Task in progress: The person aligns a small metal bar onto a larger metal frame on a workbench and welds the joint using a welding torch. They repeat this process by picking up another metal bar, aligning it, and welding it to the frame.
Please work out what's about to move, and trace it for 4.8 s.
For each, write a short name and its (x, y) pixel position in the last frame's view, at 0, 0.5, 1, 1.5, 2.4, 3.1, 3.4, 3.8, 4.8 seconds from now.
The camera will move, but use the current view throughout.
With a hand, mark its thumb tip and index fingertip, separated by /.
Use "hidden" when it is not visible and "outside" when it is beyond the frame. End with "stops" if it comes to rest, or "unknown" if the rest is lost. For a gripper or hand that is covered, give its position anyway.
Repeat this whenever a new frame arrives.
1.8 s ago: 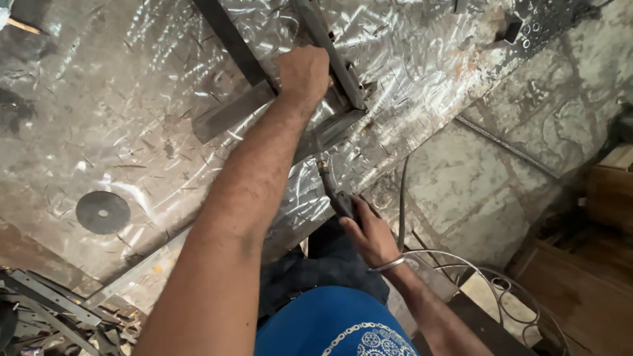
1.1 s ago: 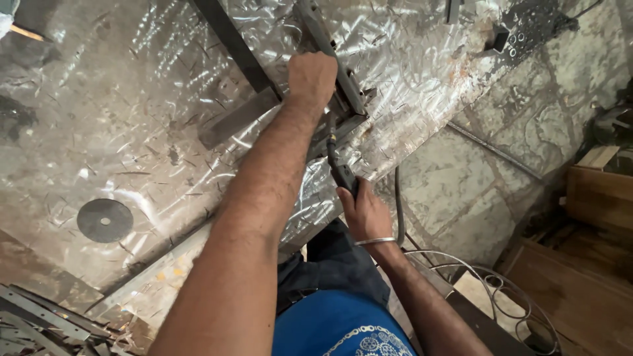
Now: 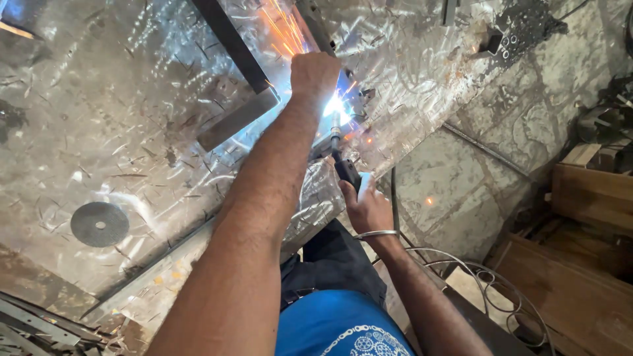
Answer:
welding torch: (345, 170) (346, 171) (346, 172) (340, 172) (341, 173) (341, 180) (337, 180) (339, 179) (335, 162)
left hand: (324, 72)/(325, 75) (323, 72)/(325, 75) (322, 71)/(323, 76) (321, 76)/(322, 73) (321, 72)/(322, 76) (321, 75)/(317, 75) (318, 71)/(318, 73) (314, 75)/(312, 78) (292, 202)/(283, 205)
right hand: (343, 182)/(361, 176) (343, 183)/(363, 176) (344, 184)/(365, 177) (339, 187)/(353, 176) (336, 186)/(359, 181) (341, 194)/(356, 175) (337, 194)/(352, 178) (339, 190)/(352, 176) (330, 173)/(349, 165)

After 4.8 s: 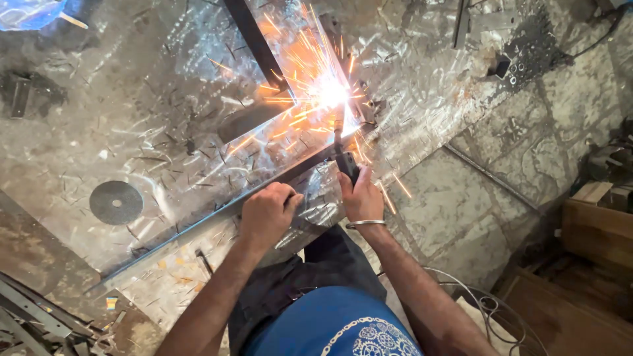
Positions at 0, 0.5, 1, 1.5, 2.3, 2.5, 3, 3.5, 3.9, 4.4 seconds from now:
welding torch: (346, 164) (348, 163) (349, 163) (348, 164) (351, 166) (352, 164) (431, 158) (468, 52) (460, 65) (461, 77)
left hand: (302, 197)/(293, 199) (300, 197)/(289, 200) (300, 197)/(289, 198) (299, 196)/(289, 197) (298, 198)/(288, 198) (295, 197)/(285, 197) (298, 211)/(287, 209) (325, 246)/(314, 241) (337, 255)/(326, 251) (329, 264)/(319, 263)
right hand: (340, 174)/(359, 169) (342, 172)/(363, 167) (342, 174)/(362, 171) (344, 176)/(362, 168) (347, 178)/(368, 170) (348, 177)/(368, 164) (428, 161)/(432, 157) (465, 63)/(469, 61) (455, 82)/(470, 75) (446, 92)/(464, 80)

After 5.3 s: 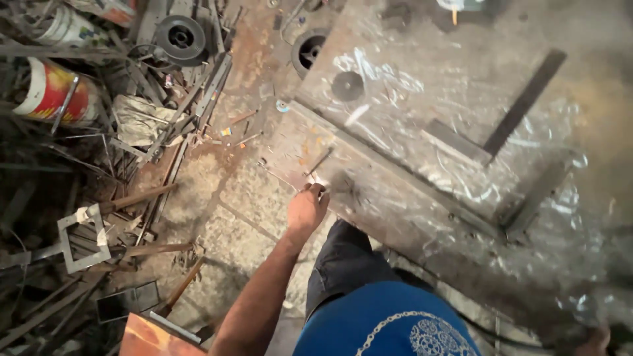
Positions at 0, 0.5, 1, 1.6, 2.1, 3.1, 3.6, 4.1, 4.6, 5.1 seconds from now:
short square metal tube: (320, 161) (328, 165) (386, 193) (395, 219) (372, 209) (286, 166) (333, 150) (320, 156) (318, 162) (243, 87)
left hand: (328, 196)/(323, 191) (332, 180)/(328, 164) (386, 193)/(385, 194) (369, 213)/(366, 209) (338, 191)/(339, 197) (248, 164)/(256, 168) (238, 114)/(240, 115) (209, 103)/(212, 99) (188, 97)/(192, 93) (224, 70)/(224, 68)

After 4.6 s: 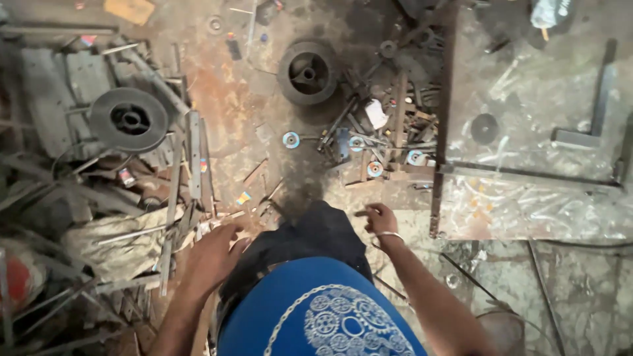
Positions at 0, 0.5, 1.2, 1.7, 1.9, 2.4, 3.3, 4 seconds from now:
short square metal tube: (364, 213) (292, 187) (284, 129) (318, 139) (317, 133) (265, 141) (258, 122) (249, 102)
longer square metal tube: hidden hidden hidden hidden hidden (255, 75) (265, 108) (269, 99)
left hand: (246, 241)/(239, 228) (287, 197)/(280, 192) (287, 127)/(282, 132) (321, 139)/(314, 151) (320, 129)/(323, 144) (267, 132)/(274, 137) (261, 114)/(266, 117) (252, 93)/(255, 98)
right hand: (368, 208)/(366, 208) (302, 182)/(295, 183) (374, 230)/(375, 231) (347, 194)/(346, 195) (366, 176)/(367, 170) (256, 87)/(262, 87) (281, 112)/(276, 117) (296, 108)/(296, 110)

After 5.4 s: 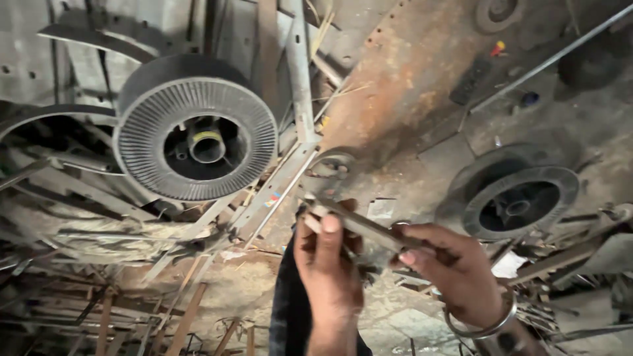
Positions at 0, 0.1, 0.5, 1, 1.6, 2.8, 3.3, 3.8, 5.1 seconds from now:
short square metal tube: (316, 225) (316, 223) (333, 230) (325, 231) (326, 220) (348, 239) hidden hidden (408, 238)
longer square metal tube: (364, 226) (368, 233) (380, 241) (358, 229) (355, 231) (372, 247) (375, 309) (506, 355) (430, 251)
flat metal strip with holes: (388, 20) (388, 20) (388, 20) (388, 20) (420, 8) (405, 272) hidden hidden (543, 287)
left hand: (333, 222)/(336, 206) (320, 216)/(326, 205) (317, 215)/(335, 216) (329, 217)/(346, 214) (326, 204)/(342, 211) (355, 221)/(360, 224) (377, 290)/(364, 278) outside/(487, 351) (444, 237)/(427, 234)
right hand: (411, 256)/(401, 232) (410, 262)/(395, 238) (430, 269)/(416, 244) (407, 261)/(388, 236) (410, 19)/(426, 21) (384, 264)/(383, 265) unknown

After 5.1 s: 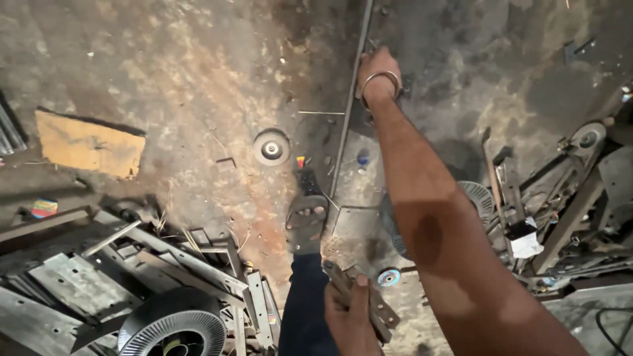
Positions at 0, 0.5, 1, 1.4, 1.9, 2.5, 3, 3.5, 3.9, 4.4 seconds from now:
short square metal tube: (339, 296) outside outside hidden hidden hidden hidden outside outside outside
longer square metal tube: (354, 299) (313, 276) outside hidden hidden outside outside outside outside outside
flat metal strip with holes: (377, 303) (325, 295) outside hidden hidden hidden hidden hidden hidden hidden
short square metal tube: (371, 51) (449, 206) outside outside outside outside outside outside outside outside
left hand: (361, 281)/(354, 284) (314, 272)/(299, 258) outside unknown
right hand: (365, 57)/(375, 62) (463, 207)/(454, 181) outside outside outside outside outside outside outside outside

